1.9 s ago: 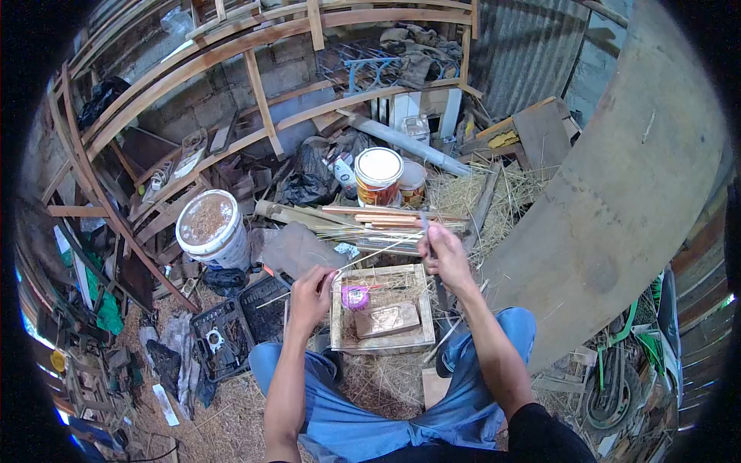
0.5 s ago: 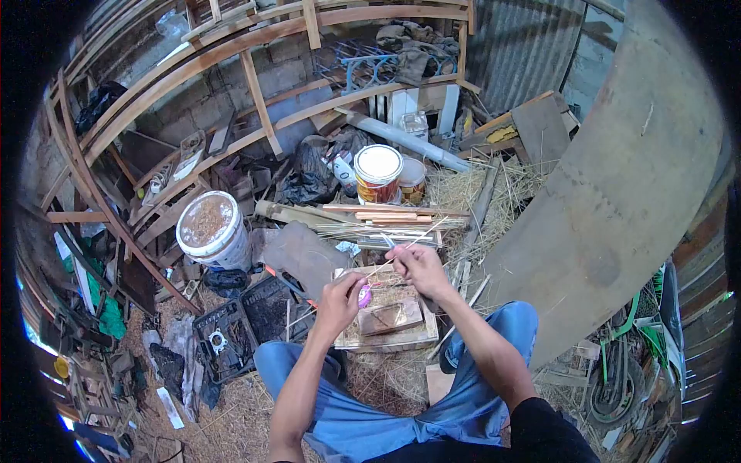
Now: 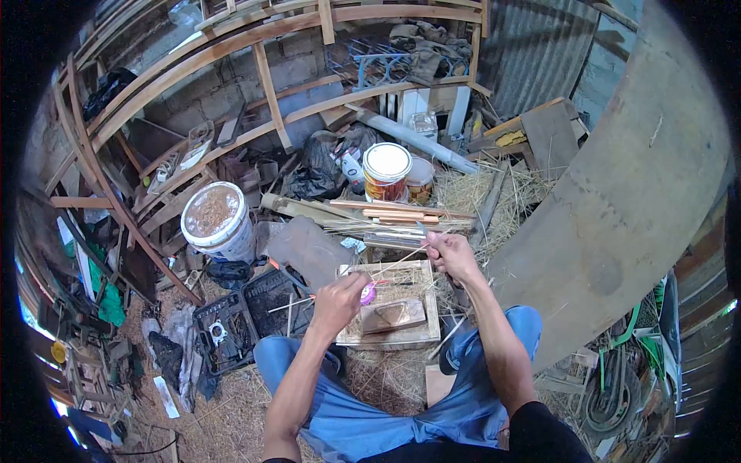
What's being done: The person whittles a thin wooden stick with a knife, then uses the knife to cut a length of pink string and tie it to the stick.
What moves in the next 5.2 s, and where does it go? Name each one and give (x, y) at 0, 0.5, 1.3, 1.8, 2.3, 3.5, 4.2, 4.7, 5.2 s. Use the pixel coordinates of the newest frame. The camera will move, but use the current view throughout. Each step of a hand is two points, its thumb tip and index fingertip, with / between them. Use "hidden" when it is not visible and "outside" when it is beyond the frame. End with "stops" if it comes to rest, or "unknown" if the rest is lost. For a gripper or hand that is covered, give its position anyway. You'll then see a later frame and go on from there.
thin wooden stick: (366, 278) (358, 259) (367, 263) (381, 273) (357, 262) (391, 271) (382, 258) (390, 265) (368, 281)
knife with dark handle: (440, 257) (444, 261) (490, 230) (416, 268) (471, 249) (405, 277) (409, 284) (398, 283) (443, 260)
left hand: (358, 285)/(365, 278) (347, 270)/(349, 270) (341, 278)/(343, 276) (368, 280)/(371, 280) (340, 275)/(344, 276) (376, 277)/(378, 276) (361, 272)/(364, 275) (370, 275)/(373, 275) (367, 280)/(368, 280)
right hand: (429, 231)/(423, 244) (430, 234)/(423, 234) (489, 205)/(480, 210) (403, 246)/(395, 258) (476, 208)/(463, 217) (391, 260)/(383, 268) (401, 248)/(389, 251) (384, 262)/(376, 259) (438, 225)/(430, 236)

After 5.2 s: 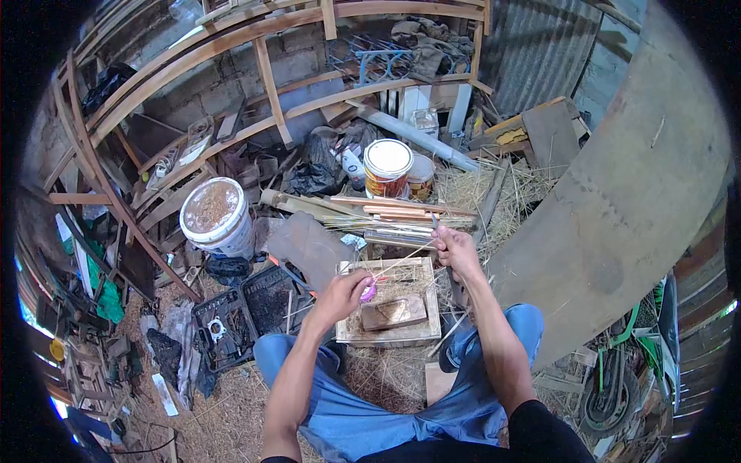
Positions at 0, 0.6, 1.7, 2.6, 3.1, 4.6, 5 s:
thin wooden stick: (370, 278) (372, 271) (378, 269) (355, 252) (342, 204) (435, 230) (431, 240)
knife with dark handle: (446, 257) (416, 273) (434, 263) (424, 272) (399, 292) (417, 271) (426, 265)
left hand: (370, 277)/(370, 276) (373, 275)/(374, 269) (362, 278)/(364, 276) (342, 248)/(344, 241) (377, 266)/(379, 264) (388, 285)/(392, 288) (374, 290)/(376, 292)
right hand: (441, 222)/(433, 233) (403, 244)/(397, 251) (429, 232)/(419, 240) (409, 270)/(411, 264) (380, 269)/(376, 266) (402, 258)/(396, 267) (412, 253)/(415, 269)

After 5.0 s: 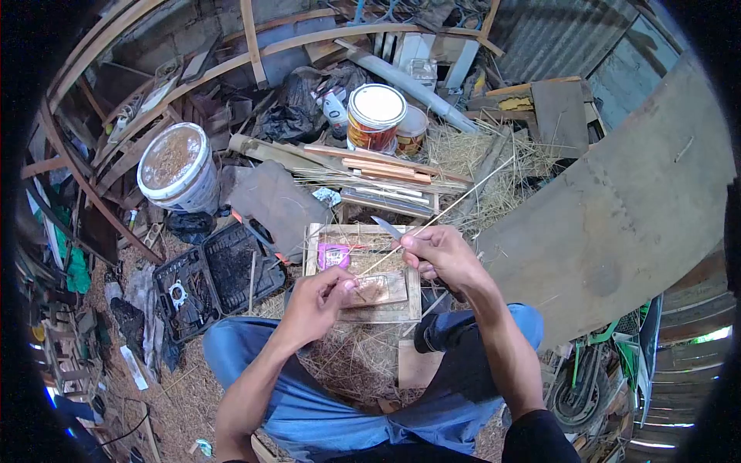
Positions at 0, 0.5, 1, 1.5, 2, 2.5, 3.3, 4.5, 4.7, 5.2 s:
thin wooden stick: (430, 221) (400, 213) (451, 227) (441, 231) (431, 228) (418, 222) (404, 223) (393, 202) (388, 205) (421, 224)
knife with dark handle: (420, 255) (444, 240) (391, 277) (398, 274) (430, 261) (464, 238) (472, 238) (430, 252) (447, 242) (460, 231)
left hand: (349, 282)/(352, 282) (337, 260)/(341, 258) (362, 267)/(361, 257) (357, 264)/(341, 272) (340, 261)/(328, 267) (326, 254)/(324, 250) (312, 253)/(311, 249) (331, 241)/(332, 239) (331, 245)/(333, 243) (332, 260)/(339, 251)
right hand: (403, 237)/(406, 257) (436, 215)/(427, 222) (370, 258)/(361, 254) (380, 248)/(369, 254) (417, 226)/(403, 231) (460, 199)/(443, 206) (468, 197)/(453, 200) (417, 234)/(417, 234) (435, 217)/(419, 205) (452, 203)/(434, 215)

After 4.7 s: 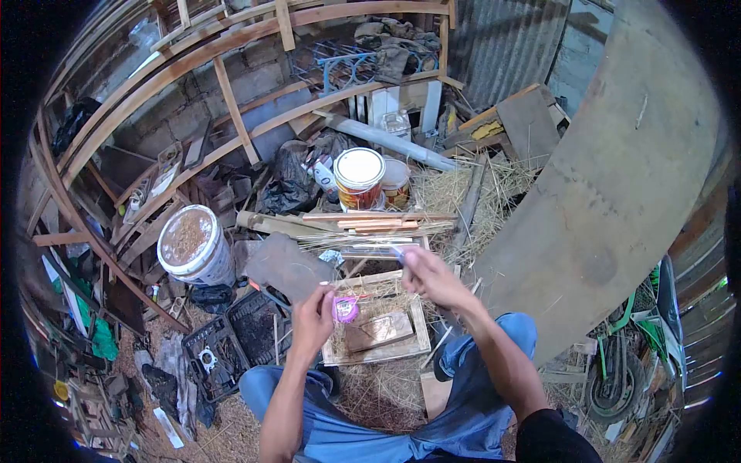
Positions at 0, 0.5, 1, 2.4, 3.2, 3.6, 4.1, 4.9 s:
thin wooden stick: (370, 255) (400, 264) (391, 255) (366, 281) (304, 246) (327, 268) (360, 273) (380, 270)
knife with dark handle: (420, 273) (432, 263) (436, 267) (434, 277) (400, 285) (418, 287) (446, 254) (393, 304)
left hand: (331, 293)/(332, 291) (334, 304)/(338, 297) (336, 295)/(338, 293) (323, 305)/(327, 301) (331, 260)/(331, 258) (296, 258)/(300, 257) (294, 298)/(295, 295) (357, 296)/(361, 297)
right hand: (404, 256)/(393, 249) (418, 241)/(409, 254) (422, 238)/(409, 245) (419, 244)/(410, 256) (377, 274)/(379, 267) (398, 281)/(396, 278) (433, 241)/(430, 236) (373, 277)/(364, 278)

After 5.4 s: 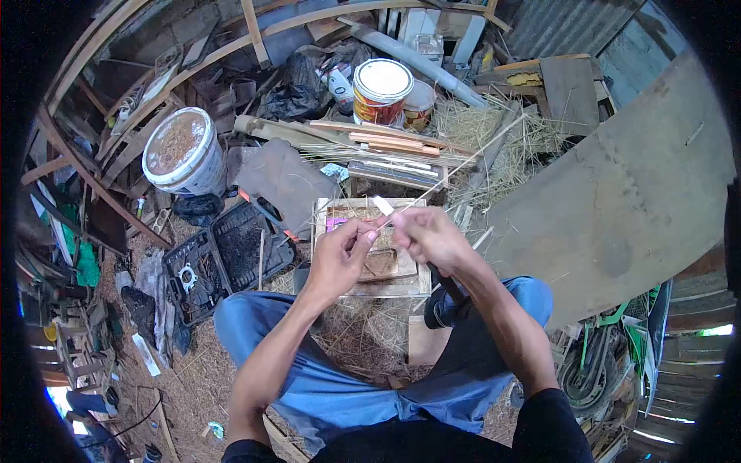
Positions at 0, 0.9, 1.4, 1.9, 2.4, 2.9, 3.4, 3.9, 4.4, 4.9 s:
thin wooden stick: (447, 177) (444, 179) (426, 187) (409, 201) (416, 216) (426, 194) (446, 223) (417, 228) (373, 219) (402, 226)
knife with dark handle: (418, 245) (428, 228) (444, 219) (472, 214) (436, 250) (434, 267) (454, 279) (444, 263) (505, 225) (464, 237)
left hand: (371, 231)/(372, 231) (364, 220)/(366, 213) (351, 225)/(352, 219) (331, 259)/(331, 253) (345, 270)/(347, 262) (384, 272)/(379, 271) (375, 262)/(379, 256) (357, 253)/(372, 242) (293, 242)/(300, 236) (347, 255)/(349, 254)
right hand: (397, 208)/(389, 222) (410, 186)/(395, 198) (429, 174)/(414, 184) (464, 168)/(447, 173) (416, 203)/(397, 211) (400, 238)/(388, 248) (437, 207)/(410, 216) (430, 214)/(412, 222) (518, 175)/(498, 181) (456, 188)/(436, 191)

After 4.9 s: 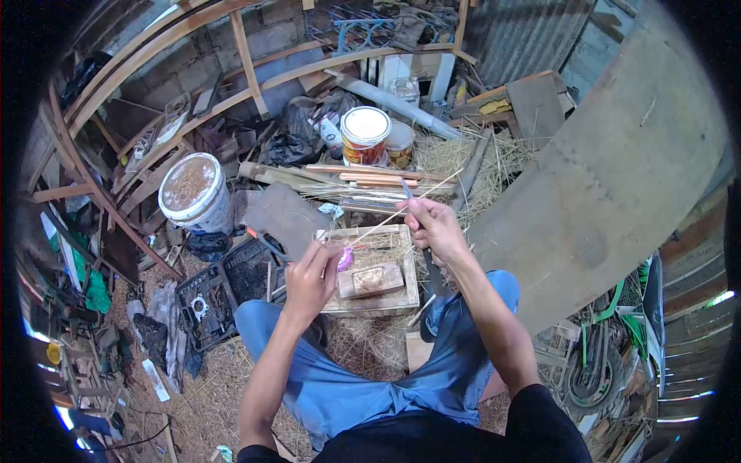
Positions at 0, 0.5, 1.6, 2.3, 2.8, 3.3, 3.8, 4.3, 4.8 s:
thin wooden stick: (374, 228) (354, 235) (368, 238) (366, 235) (351, 213) (326, 170) (340, 183) (414, 198) (386, 215)
knife with dark handle: (423, 234) (450, 220) (434, 244) (440, 235) (451, 214) (404, 232) (390, 245) (414, 238) (466, 234)
left hand: (337, 252)/(337, 249) (317, 250)/(316, 248) (325, 262)/(325, 259) (327, 256)/(326, 254) (317, 232)/(317, 228) (321, 181)/(324, 168) (337, 201)/(341, 198) (367, 233)/(369, 231) (332, 261)/(333, 260)
right hand: (410, 198)/(399, 204) (446, 179)/(434, 188) (423, 200)/(414, 208) (424, 198)/(418, 209) (425, 194)/(429, 190) (376, 219)/(376, 221) (377, 213)/(365, 214) (396, 217)/(380, 217) (460, 197)/(441, 190)

